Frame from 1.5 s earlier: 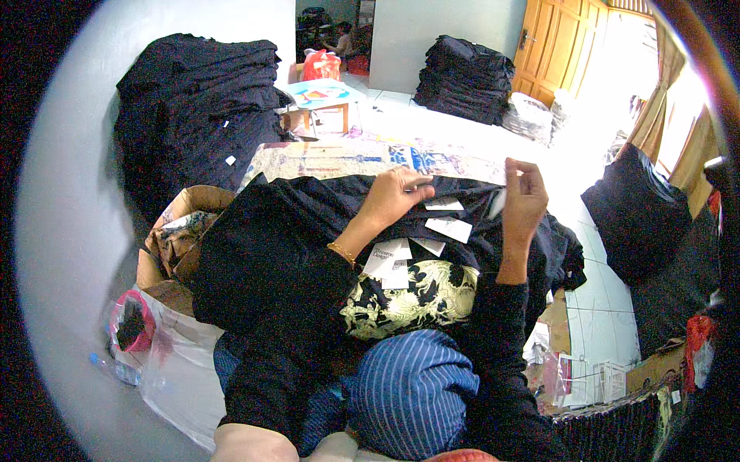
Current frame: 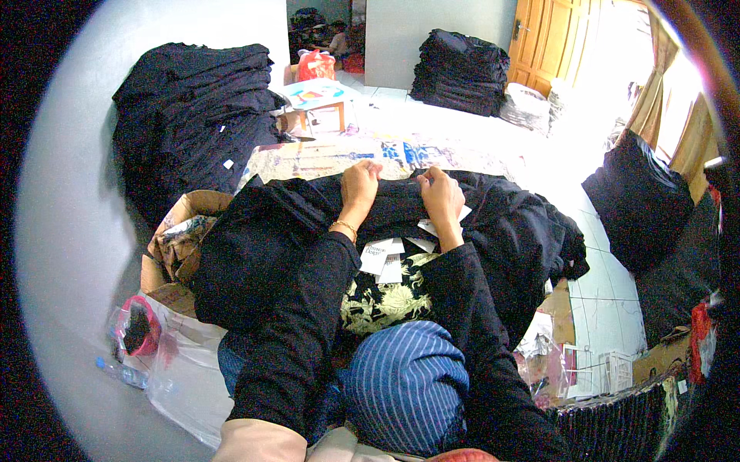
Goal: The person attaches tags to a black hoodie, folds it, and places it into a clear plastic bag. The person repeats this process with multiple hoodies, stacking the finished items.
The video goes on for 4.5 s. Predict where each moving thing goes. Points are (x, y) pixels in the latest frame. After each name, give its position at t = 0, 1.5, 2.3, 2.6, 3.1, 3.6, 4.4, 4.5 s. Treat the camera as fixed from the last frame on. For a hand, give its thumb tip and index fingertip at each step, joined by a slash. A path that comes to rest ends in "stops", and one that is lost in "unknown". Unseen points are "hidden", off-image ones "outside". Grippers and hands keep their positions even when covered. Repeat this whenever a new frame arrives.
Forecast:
white paper hang tag: (464, 214) (463, 208) (422, 195) (419, 196) (427, 194) (430, 196) (452, 227) (452, 227)
white paper hang tag: hidden (394, 173) (392, 168) (392, 170) (388, 167) (389, 174) (360, 164) (354, 161)
left hand: (378, 166)/(380, 169) (409, 179)/(404, 175) (411, 176)/(411, 163) (409, 178)/(405, 158) (388, 172)/(382, 174) (394, 178)/(389, 179) (362, 169)/(352, 162) (359, 165)/(351, 159)
right hand: (421, 177)/(428, 178) (416, 179)/(424, 172) (418, 171)/(419, 170) (415, 175)/(415, 174) (427, 170)/(430, 170) (434, 166)/(432, 167) (436, 180)/(446, 169) (438, 178)/(449, 169)

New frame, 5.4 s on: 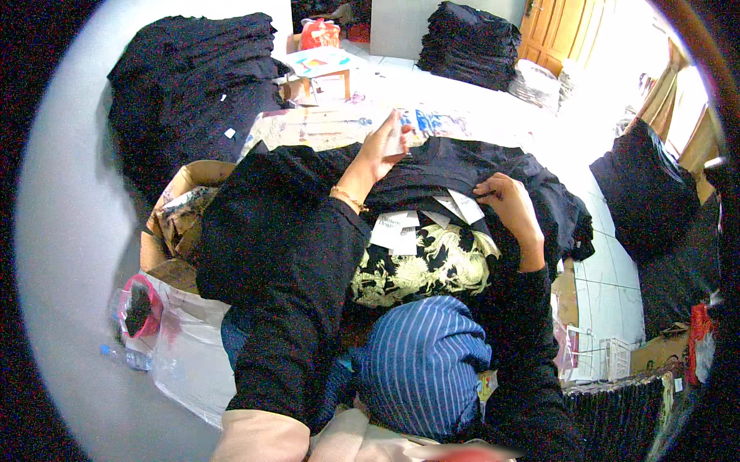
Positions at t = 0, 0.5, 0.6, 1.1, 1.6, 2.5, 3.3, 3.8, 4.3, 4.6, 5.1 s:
white paper hang tag: (395, 136) (376, 141) (376, 140) (377, 141) (366, 141) (356, 136) (354, 137) (355, 136) (355, 136) (369, 139) (376, 141)
clear plastic bag of tags: (563, 341) (563, 341) (563, 341) (563, 341) (563, 341) (563, 341) (533, 333) (531, 333) (540, 335) (556, 333) (556, 333)
left hand: (393, 109)/(403, 112) (364, 123)/(381, 124) (366, 124)/(380, 123) (366, 124)/(380, 123) (358, 125)/(372, 122) (352, 122)/(365, 121) (352, 122)/(364, 121) (352, 123)/(364, 121) (350, 121)/(365, 121) (362, 124)/(369, 119) (365, 125)/(378, 121)
right hand: (485, 198)/(482, 189) (448, 245)/(444, 229) (437, 262)/(434, 233) (450, 320)/(433, 296) (454, 347)/(451, 327) (540, 390)/(543, 391) (541, 343)/(540, 350) (534, 335)/(536, 341) (545, 369)/(549, 370) (584, 356)/(583, 340) (463, 124)/(457, 130)

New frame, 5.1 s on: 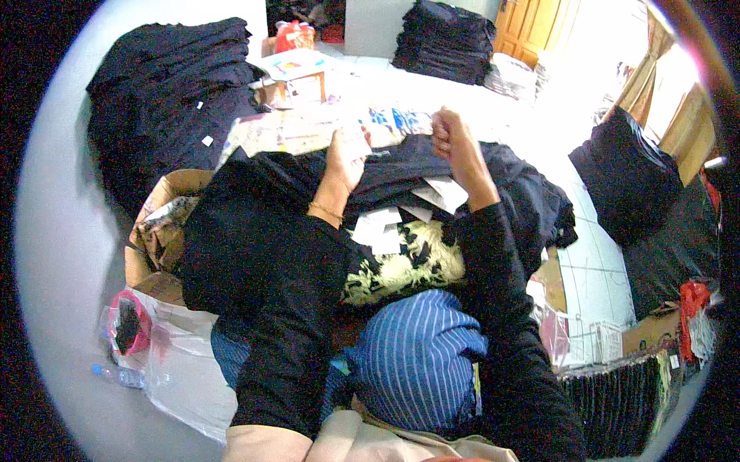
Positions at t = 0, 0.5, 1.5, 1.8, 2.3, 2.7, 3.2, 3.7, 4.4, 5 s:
white paper hang tag: (354, 141) (356, 129) (368, 127) (375, 141) (378, 144) (381, 148) (364, 141) (379, 138) (448, 156) (440, 163)
black T-shirt: (395, 162) (395, 162) (395, 162) (395, 162) (395, 162) (395, 162) (395, 162) (395, 162) (384, 167) (377, 167)
left hand: (342, 125)/(355, 121) (365, 127)/(364, 124) (369, 133)/(355, 125) (377, 133)/(376, 126) (380, 136)/(377, 127) (378, 134)/(377, 125) (344, 128)/(345, 129) (372, 113)/(369, 110) (381, 160)/(369, 154) (377, 145)/(367, 146)
right hand: (440, 120)/(434, 126) (368, 139)/(373, 131) (383, 127)/(383, 124) (383, 129)/(386, 130) (386, 132)/(390, 132) (388, 131)/(391, 130) (397, 121)/(397, 121) (391, 118)/(389, 118) (410, 128)/(417, 128) (387, 155)/(393, 154)

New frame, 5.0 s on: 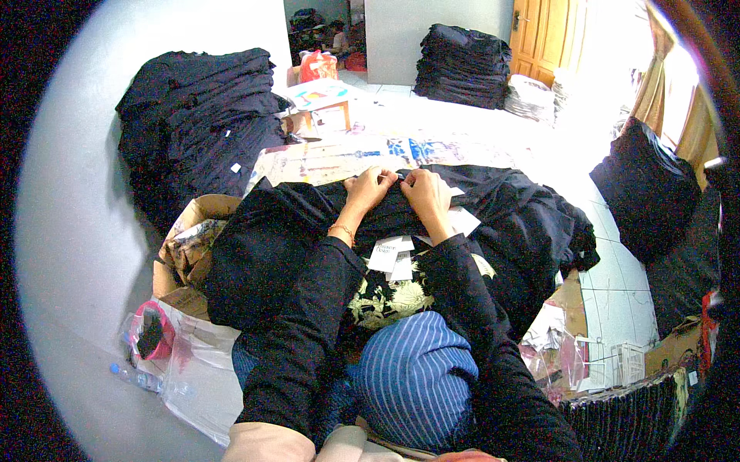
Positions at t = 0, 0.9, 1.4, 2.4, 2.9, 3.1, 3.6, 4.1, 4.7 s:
white paper hang tag: (456, 192) (393, 164) (402, 180) (396, 171) (409, 185) stops
black T-shirt: (395, 196) (389, 195) (393, 198) (392, 201) (415, 202) (416, 201) (417, 201) (440, 187) (399, 200)
left hand: (395, 176)/(387, 176) (387, 166)/(386, 163) (393, 170)/(393, 157) (395, 173)/(384, 162) (371, 179)/(371, 168) (372, 177)/(371, 170) (372, 178)/(370, 169) (431, 174)/(424, 169) (470, 192)/(458, 189)
right hand: (404, 185)/(410, 184) (404, 162)/(403, 154) (398, 168)/(400, 167) (400, 170)/(401, 167) (471, 186)/(486, 195) (474, 192)/(485, 195) (504, 182)/(502, 187) (573, 234)/(574, 231) (574, 401)/(580, 398)

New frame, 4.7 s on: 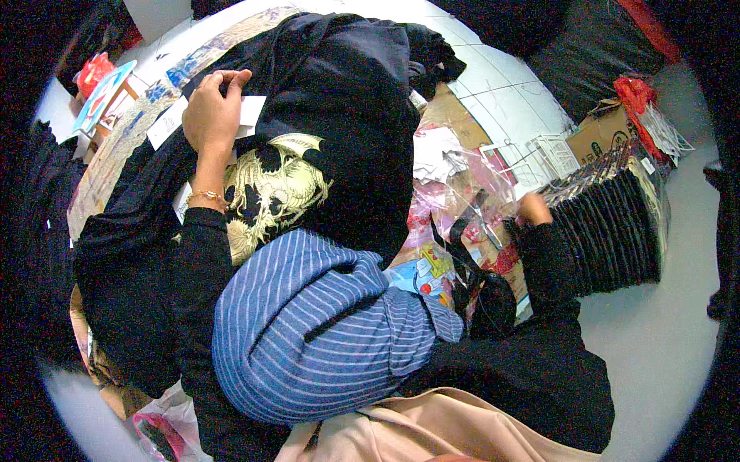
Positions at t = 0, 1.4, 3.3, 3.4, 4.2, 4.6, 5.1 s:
black T-shirt: (171, 144) (171, 144) (194, 134) (193, 134) (192, 172) (191, 174) (186, 175)
black marker pens: (491, 237) (331, 77) hidden hidden hidden hidden hidden
left hand: (247, 73)/(235, 79) (238, 75)/(230, 84) (158, 147)/(146, 148) (157, 146)/(144, 148) (150, 184)/(156, 179) (135, 143)/(132, 151) (131, 145)/(124, 153)
right hand: (517, 212)/(522, 207) (356, 90)/(350, 71) (530, 190)/(535, 192) (534, 183)/(540, 184) (217, 134)/(211, 100) (219, 139)/(214, 102) (217, 140)/(214, 102)

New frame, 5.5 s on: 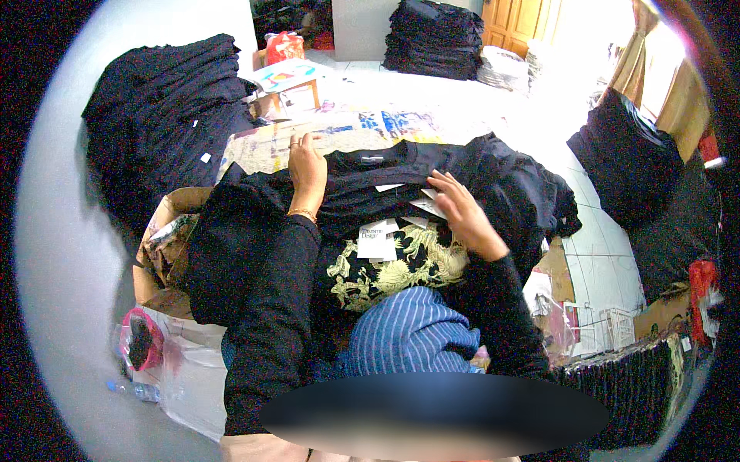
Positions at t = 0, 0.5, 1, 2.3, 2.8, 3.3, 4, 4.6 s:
clear plastic bag of tags: (546, 312) (546, 312) (524, 317) (523, 314) (520, 314) (521, 311) stops
left hand: (314, 146)/(316, 138) (335, 149)/(321, 144) (320, 145)/(309, 144) (320, 147)/(309, 149) stops
right hand: (434, 197)/(434, 176) (599, 299)/(595, 313) (531, 337)/(529, 335) (524, 320)/(530, 318) (510, 327)/(524, 320) (510, 317)/(522, 316) (512, 295)/(520, 291) (519, 284)/(521, 290)

